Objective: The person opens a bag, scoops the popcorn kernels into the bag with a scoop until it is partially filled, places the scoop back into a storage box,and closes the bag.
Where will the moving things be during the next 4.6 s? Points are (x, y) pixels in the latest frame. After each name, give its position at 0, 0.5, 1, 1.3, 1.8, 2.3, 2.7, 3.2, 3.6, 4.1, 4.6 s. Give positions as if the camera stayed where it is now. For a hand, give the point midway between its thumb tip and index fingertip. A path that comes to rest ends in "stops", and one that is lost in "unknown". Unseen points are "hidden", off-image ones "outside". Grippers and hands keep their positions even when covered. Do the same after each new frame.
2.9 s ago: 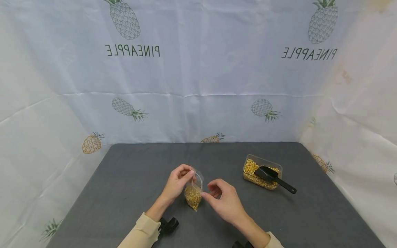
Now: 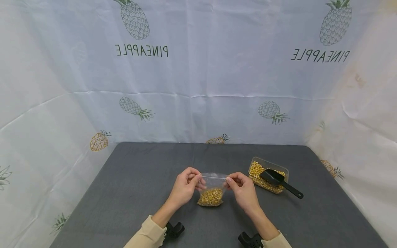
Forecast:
left hand: (201, 179) (202, 180) (203, 182) (204, 182) (204, 182) (207, 184) (207, 185) (207, 185) (205, 185) (210, 188) (210, 188)
right hand: (227, 182) (226, 182) (224, 183) (225, 184) (224, 184) (222, 185) (221, 186) stops

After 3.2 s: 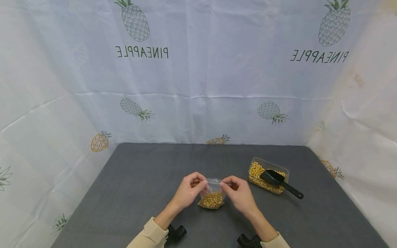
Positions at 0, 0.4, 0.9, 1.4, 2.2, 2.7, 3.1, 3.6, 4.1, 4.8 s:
left hand: (207, 185) (205, 185) (210, 188) (210, 188) (215, 189) (216, 188) (214, 187) (208, 185) (204, 185) unknown

